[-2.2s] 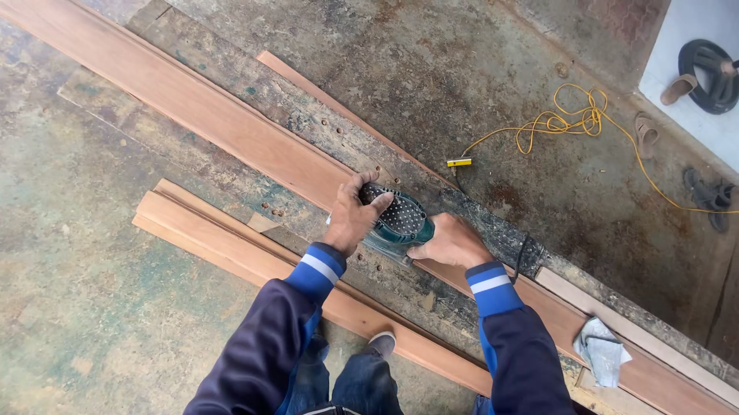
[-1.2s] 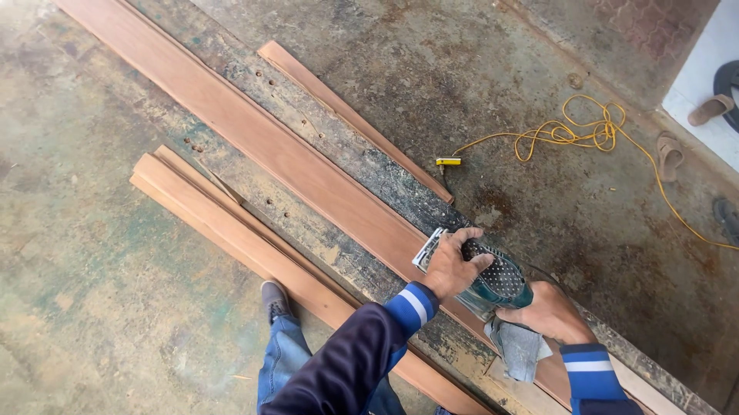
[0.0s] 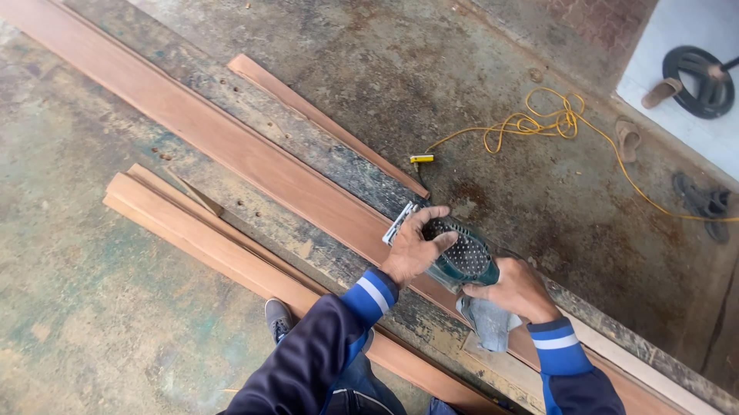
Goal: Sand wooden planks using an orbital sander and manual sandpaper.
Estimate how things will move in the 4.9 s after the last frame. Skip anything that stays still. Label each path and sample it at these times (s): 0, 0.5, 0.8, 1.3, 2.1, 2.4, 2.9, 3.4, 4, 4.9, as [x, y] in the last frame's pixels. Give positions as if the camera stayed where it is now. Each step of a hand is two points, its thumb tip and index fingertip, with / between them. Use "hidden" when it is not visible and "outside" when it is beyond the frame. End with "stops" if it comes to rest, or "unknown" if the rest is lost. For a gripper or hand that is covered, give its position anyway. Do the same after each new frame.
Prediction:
teal orbital sander: [455, 256] [583, 293] [572, 346] [590, 354] [592, 343] stops
grey square sandpaper pad: [491, 324] [491, 324] [484, 322] [484, 324] [331, 217] [300, 177] [291, 164] [283, 162] stops
folded blue-white sandpaper: [478, 293] [478, 293] [487, 301] [500, 313] [483, 303] [413, 253] [442, 264] [445, 256] [351, 207] [460, 291]
left hand: [456, 238]/[448, 213] [467, 277]/[454, 259] [487, 319]/[469, 267] [476, 316]/[466, 306] [334, 221]/[338, 220] [284, 184]/[297, 171] [270, 183]/[310, 169] [261, 179]/[302, 162] stops
right hand: [467, 293]/[475, 278] [593, 340]/[608, 345] [576, 386]/[588, 395] [529, 361]/[547, 347] [491, 310]/[495, 307] [396, 260]/[413, 254] [367, 271]/[374, 256] [390, 238]/[402, 222] [352, 219]/[371, 208] [444, 292]/[449, 288]

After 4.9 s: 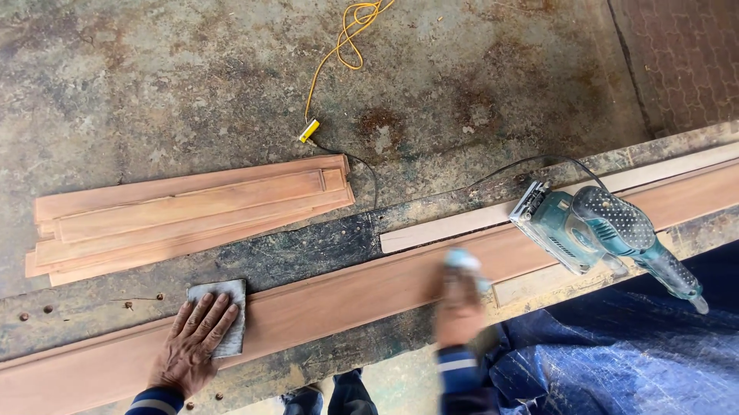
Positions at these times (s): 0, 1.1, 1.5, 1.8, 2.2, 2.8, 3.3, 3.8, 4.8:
grey square sandpaper pad: [218, 316] [228, 312] [232, 321] [222, 325] [220, 326] [214, 327] [211, 331] [219, 324] [216, 317]
folded blue-white sandpaper: [464, 269] [357, 289] [500, 271] [323, 312] [326, 324] [313, 330] [321, 334] [347, 309] [407, 270]
left hand: [215, 349]/[237, 301] [225, 345]/[246, 294] [224, 354]/[248, 307] [227, 359]/[236, 313] [227, 359]/[235, 315] [219, 366]/[232, 312] [217, 369]/[229, 321] [222, 363]/[232, 314] [238, 323]/[238, 313]
right hand: [455, 283]/[454, 273] [351, 310]/[344, 295] [489, 283]/[493, 276] [327, 337]/[317, 318] [319, 351]/[312, 328] [306, 348]/[306, 328] [311, 359]/[313, 341] [336, 341]/[342, 315] [395, 293]/[399, 274]

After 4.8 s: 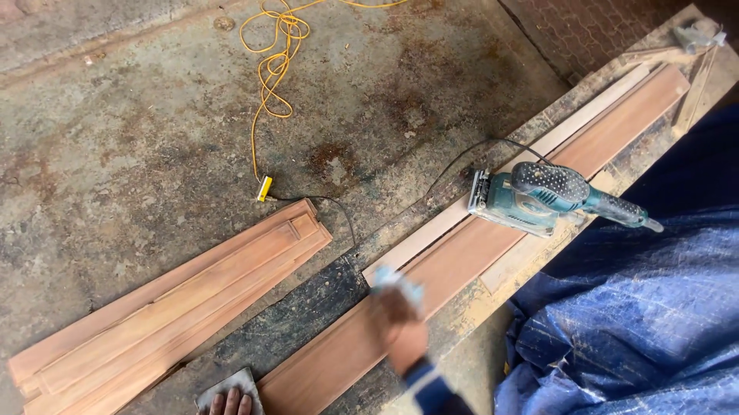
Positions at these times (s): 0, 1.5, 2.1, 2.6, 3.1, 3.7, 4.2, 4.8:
grey square sandpaper pad: [231, 394] hidden hidden [212, 409] [218, 408] [226, 402] [229, 396] [239, 396]
folded blue-white sandpaper: [396, 286] [438, 238] [420, 253] [396, 277] [415, 267] [419, 259] [374, 290] [291, 349]
right hand: [393, 311]/[390, 292] [446, 255]/[436, 241] [420, 267]/[417, 251] [416, 273]/[404, 262] [426, 268]/[418, 260] [418, 273]/[412, 264] [371, 308]/[365, 291] [297, 360]/[291, 349]

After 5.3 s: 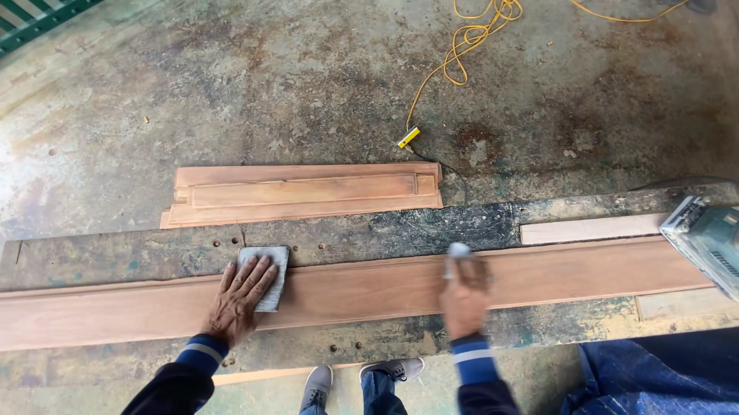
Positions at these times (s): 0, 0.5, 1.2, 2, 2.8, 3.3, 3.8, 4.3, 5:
grey square sandpaper pad: [263, 277] [248, 274] [239, 277] [235, 282] [250, 280] [245, 283] [242, 280] [233, 281] [227, 281]
folded blue-white sandpaper: [458, 257] [475, 274] [354, 300] [489, 294] [308, 318] [448, 278] [504, 259] [544, 249] [575, 264]
left hand: [263, 307]/[273, 265] [253, 305]/[263, 263] [243, 307]/[253, 266] [235, 311]/[250, 269] [253, 310]/[261, 269] [250, 315]/[255, 271] [242, 312]/[253, 267] [238, 311]/[244, 271] [230, 303]/[236, 271]
right hand: [457, 277]/[453, 253] [462, 286]/[461, 268] [356, 315]/[362, 297] [472, 310]/[470, 294] [313, 331]/[305, 316] [425, 289]/[432, 287] [440, 277]/[440, 257] [519, 266]/[519, 247] [502, 287]/[502, 268]

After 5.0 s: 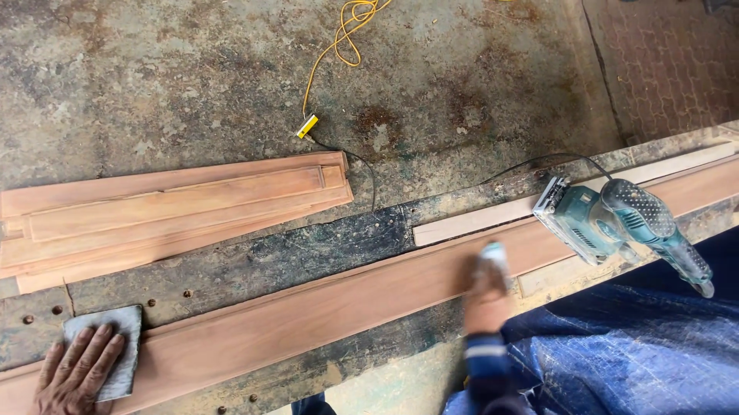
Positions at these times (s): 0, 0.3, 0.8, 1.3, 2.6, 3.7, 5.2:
grey square sandpaper pad: [105, 349] [105, 348] [158, 327] [91, 361] [511, 236] [234, 344] [352, 311]
folded blue-white sandpaper: [494, 261] [471, 265] [265, 349] [313, 314] [547, 324] [497, 263] [539, 244]
left hand: [115, 374]/[117, 335] [118, 377]/[117, 335] [165, 366]/[168, 314] [88, 394]/[97, 348] [511, 270]/[526, 235] [234, 366]/[255, 336] [351, 326]/[374, 301]
right hand: [432, 291]/[430, 272] [468, 286]/[464, 271] [263, 378]/[250, 355] [294, 337]/[306, 330] [554, 331]/[559, 323] [487, 282]/[479, 263] [541, 261]/[538, 246]

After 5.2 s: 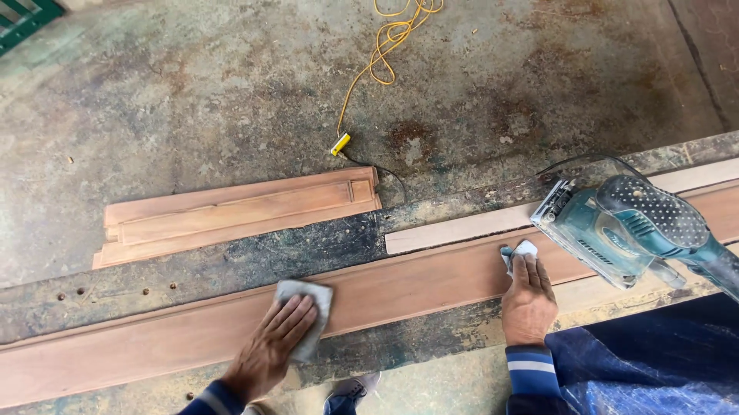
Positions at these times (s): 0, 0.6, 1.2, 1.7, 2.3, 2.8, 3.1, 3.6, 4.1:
grey square sandpaper pad: [304, 316] [355, 311] [425, 303] [387, 293] [203, 331] [195, 334] [189, 331] stops
folded blue-white sandpaper: [520, 255] [517, 253] [519, 254] [548, 260] [395, 293] [335, 292] [434, 257] [446, 269] [485, 283]
left hand: [306, 331]/[325, 307] [343, 331]/[369, 312] [407, 321]/[431, 305] [363, 310]/[388, 297] [193, 358]/[209, 321] [185, 361]/[200, 325] [187, 352]/[197, 329] [184, 351]/[195, 326] [184, 361]/[198, 321]
right hand: [522, 274]/[518, 257] [520, 273]/[516, 256] [520, 273]/[517, 258] [554, 275]/[548, 258] [391, 317]/[380, 302] [330, 323]/[330, 293] [419, 282]/[421, 261] [432, 284]/[437, 264] [438, 302]/[434, 277]

